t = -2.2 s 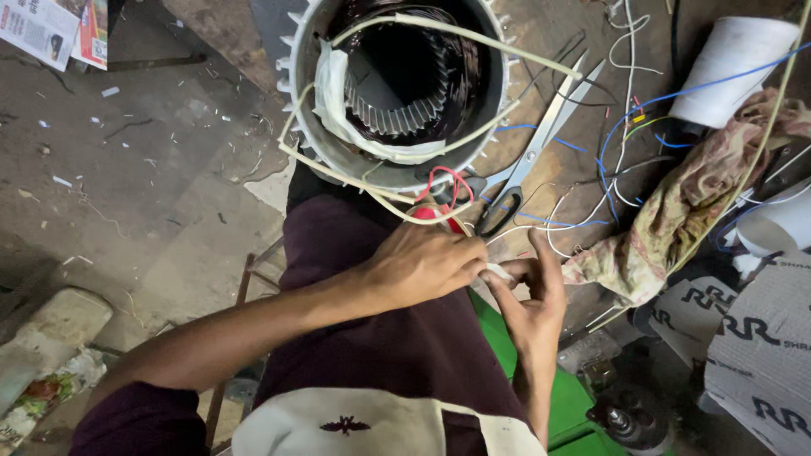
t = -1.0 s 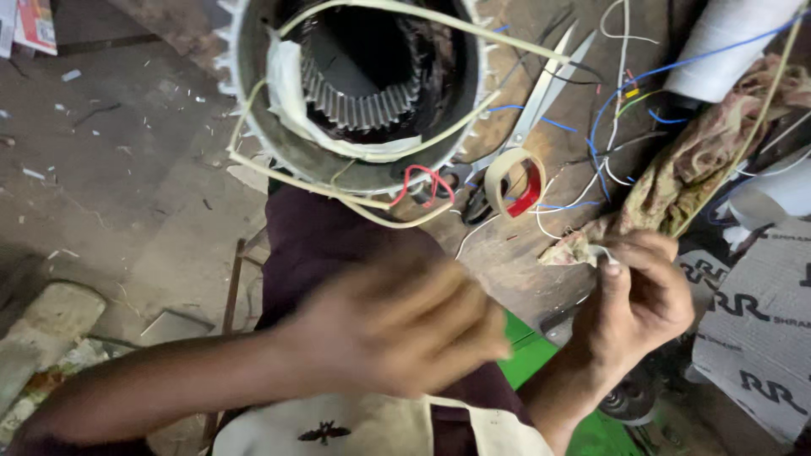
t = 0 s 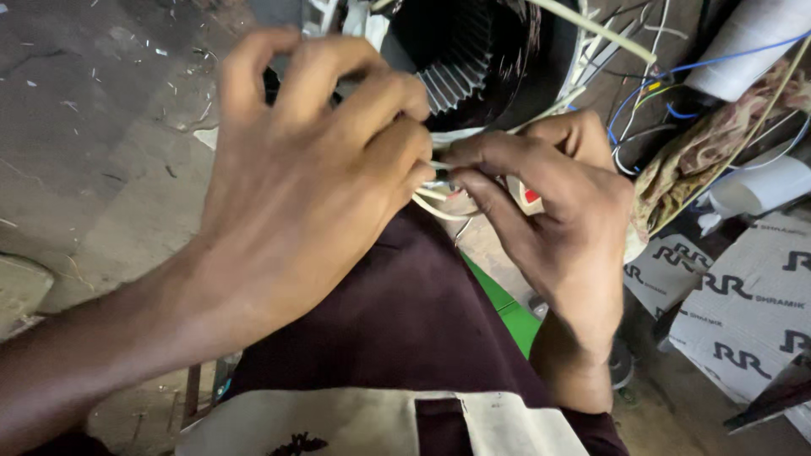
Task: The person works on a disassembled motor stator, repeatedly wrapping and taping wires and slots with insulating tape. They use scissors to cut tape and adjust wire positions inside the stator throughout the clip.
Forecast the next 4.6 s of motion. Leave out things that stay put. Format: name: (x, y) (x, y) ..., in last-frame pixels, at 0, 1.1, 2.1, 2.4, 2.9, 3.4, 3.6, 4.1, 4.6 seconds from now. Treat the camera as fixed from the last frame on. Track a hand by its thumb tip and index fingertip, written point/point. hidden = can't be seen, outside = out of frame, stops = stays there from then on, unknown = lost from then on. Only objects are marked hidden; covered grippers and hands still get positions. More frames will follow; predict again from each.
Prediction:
strip of masking tape: (438, 167) hidden hidden (451, 138) stops
left hand: (443, 170)/(413, 136) (388, 218)/(397, 128) (424, 171)/(469, 114) (381, 256)/(402, 159) (351, 212)/(403, 149) (367, 249)/(422, 157) (392, 232)/(403, 163) (396, 177)/(395, 144) (397, 136)/(386, 154)
right hand: (453, 176)/(462, 147) (467, 167)/(478, 151) (517, 166)/(532, 128) (457, 262)/(471, 183) (507, 213)/(448, 141) (517, 276)/(496, 161) (497, 247)/(479, 183) (462, 160)/(478, 137) (481, 155)/(487, 124)

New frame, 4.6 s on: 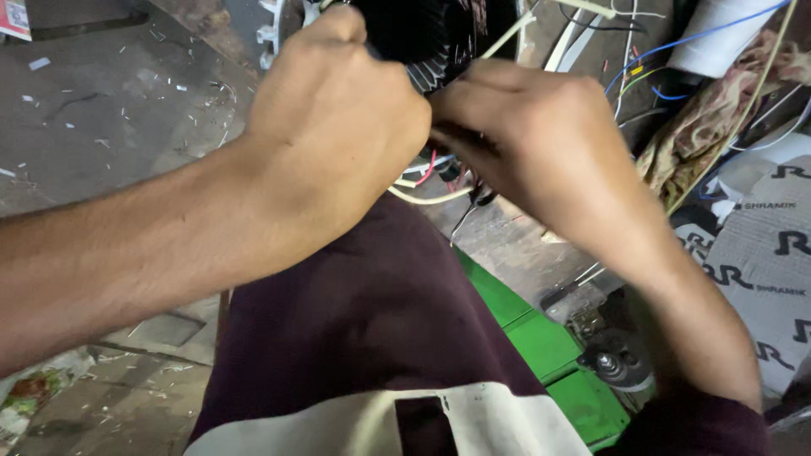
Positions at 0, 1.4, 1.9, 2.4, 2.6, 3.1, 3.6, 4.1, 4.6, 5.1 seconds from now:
red lead wires with cream sleeves: (427, 175) (427, 175) (427, 175) (427, 175) (427, 175) (427, 175) (427, 175) (427, 175) (427, 175) (443, 139)
black lead wires with cream sleeves: (509, 34) (493, 113) (514, 151) (601, 119) (567, 98) (545, 57) (495, 15) outside outside (467, 36)
left hand: (360, 132)/(352, 151) (338, 127)/(352, 123) (390, 128)/(437, 32) (551, 174)/(532, 140) (581, 147)/(542, 133) (520, 123)/(509, 92) (560, 228)/(619, 201) (453, 153)/(446, 133) (411, 155)/(481, 84) (315, 168)/(332, 121)
right hand: (439, 141)/(439, 109) (467, 148)/(432, 114) (584, 178)/(592, 151) (647, 152)/(658, 140) (622, 120)/(658, 89) (587, 166)/(556, 133) (562, 251)/(528, 246) (542, 221)/(507, 206) (497, 192)/(515, 157) (451, 183)/(458, 162)

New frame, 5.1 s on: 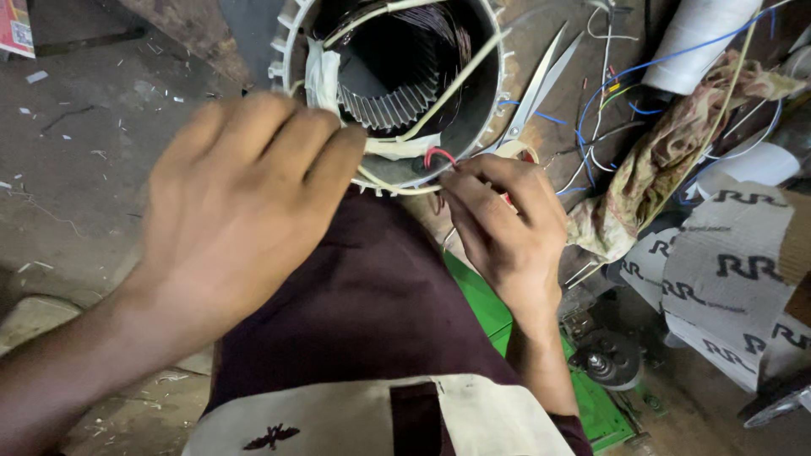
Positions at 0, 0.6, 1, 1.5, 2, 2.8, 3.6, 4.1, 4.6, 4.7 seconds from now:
red lead wires with cream sleeves: (437, 161) (426, 161) (448, 214) (435, 211) (443, 227) (438, 204) (432, 239) (446, 207) (440, 222) (440, 225)
left hand: (323, 188)/(338, 146) (374, 208)/(408, 172) (387, 196)/(416, 159) (367, 185)/(388, 153) (363, 196)/(390, 157) (368, 151)/(393, 119) (382, 180)/(403, 161) (370, 179)/(386, 159) (362, 172)/(358, 165) (360, 168)/(360, 163)
right hand: (445, 197)/(451, 180) (432, 205)/(447, 186) (452, 235)/(451, 231) (440, 207)/(441, 198) (446, 202)/(443, 189) (437, 220)/(449, 211) (429, 220)/(430, 203) (454, 207)/(455, 196) (443, 201)/(446, 194) (445, 200)/(448, 194)

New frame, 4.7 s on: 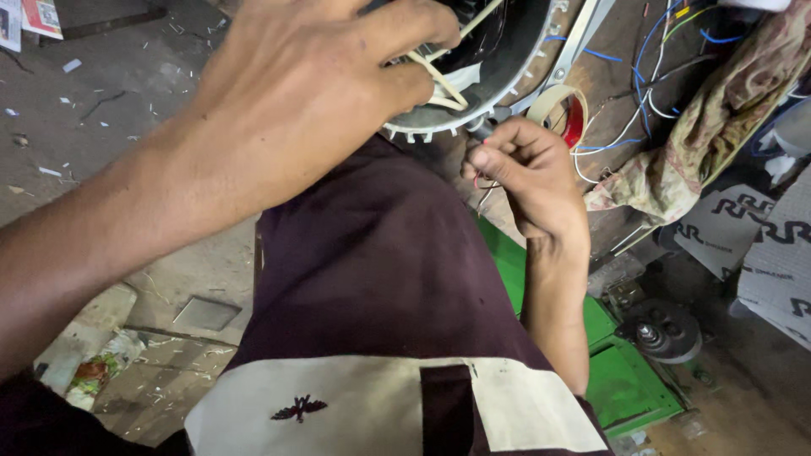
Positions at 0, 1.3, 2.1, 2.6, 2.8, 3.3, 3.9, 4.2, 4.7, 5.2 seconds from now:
red lead wires with cream sleeves: (479, 175) (488, 166) (488, 154) (515, 118) (510, 119) (508, 118) (493, 156) (488, 153) (488, 157) (503, 138)
left hand: (388, 105)/(388, 101) (381, 136)/(373, 119) (430, 133)/(454, 103) (363, 126)/(380, 109) (377, 127)/(373, 119) (383, 113)/(394, 94) (330, 66)/(365, 38) (344, 90)/(354, 68) (390, 95)/(409, 75) (339, 90)/(344, 77)
right hand: (482, 152)/(484, 146) (485, 143)/(490, 131) (496, 141)/(498, 124) (481, 148)/(498, 138) (473, 155)/(487, 142) (479, 145)/(492, 140) (494, 138)/(486, 118) (495, 140)/(479, 125) (489, 156)/(476, 144) (484, 125)/(498, 100)

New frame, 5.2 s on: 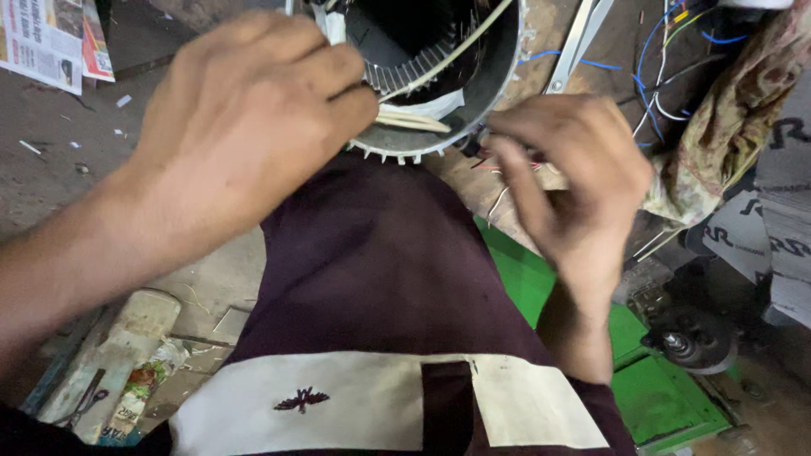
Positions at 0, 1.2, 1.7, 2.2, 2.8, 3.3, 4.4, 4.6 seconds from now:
red lead wires with cream sleeves: (487, 157) (378, 116) (384, 119) (377, 116) (371, 119) (405, 119) (428, 127) (509, 158)
left hand: (335, 124)/(340, 112) (325, 73)/(334, 59) (354, 110)/(350, 83) (334, 108)/(346, 83) (312, 106)/(344, 60) (323, 92)/(321, 81) (348, 108)/(349, 76) (347, 89)/(385, 24)
right hand: (471, 146)/(480, 123) (383, 128)/(398, 114) (384, 130)/(396, 109) (382, 130)/(392, 102) (386, 146)/(388, 113) (425, 160)/(398, 122) (474, 139)/(487, 117) (525, 152)/(523, 119)

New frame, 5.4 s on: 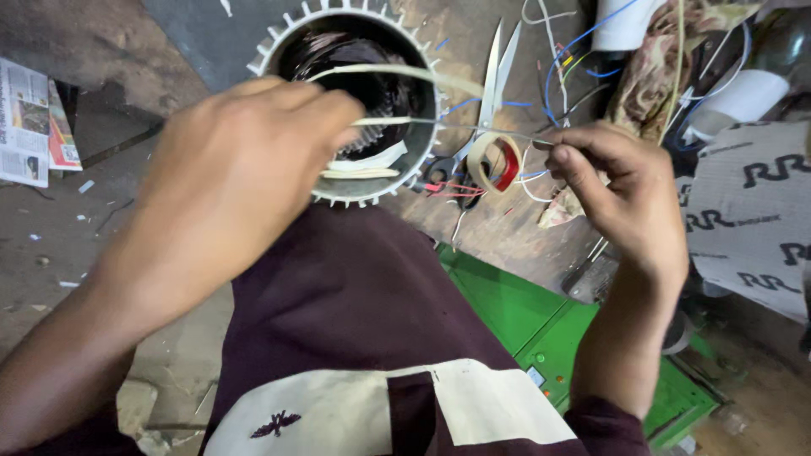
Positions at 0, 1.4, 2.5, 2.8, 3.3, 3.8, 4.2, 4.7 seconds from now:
finned metal motor stator: (348, 99) (348, 99) (366, 116) (360, 119) (351, 110) stops
black lead wires with cream sleeves: (463, 124) (504, 138) (216, 142) (183, 135) (186, 92) (227, 112) (239, 112) (170, 142)
left hand: (343, 148)/(343, 129) (385, 163)/(400, 137) (368, 285)/(354, 286) (351, 270)/(365, 232) (380, 178)/(362, 175) (369, 198)/(373, 182) (389, 191)/(387, 180) (368, 191)/(361, 193)
right hand: (554, 151)/(548, 137) (550, 152)/(560, 129) (411, 276)/(408, 252) (406, 266)/(408, 254) (443, 201)/(439, 191) (429, 205)/(428, 189) (436, 211)/(441, 195) (449, 212)/(453, 199)

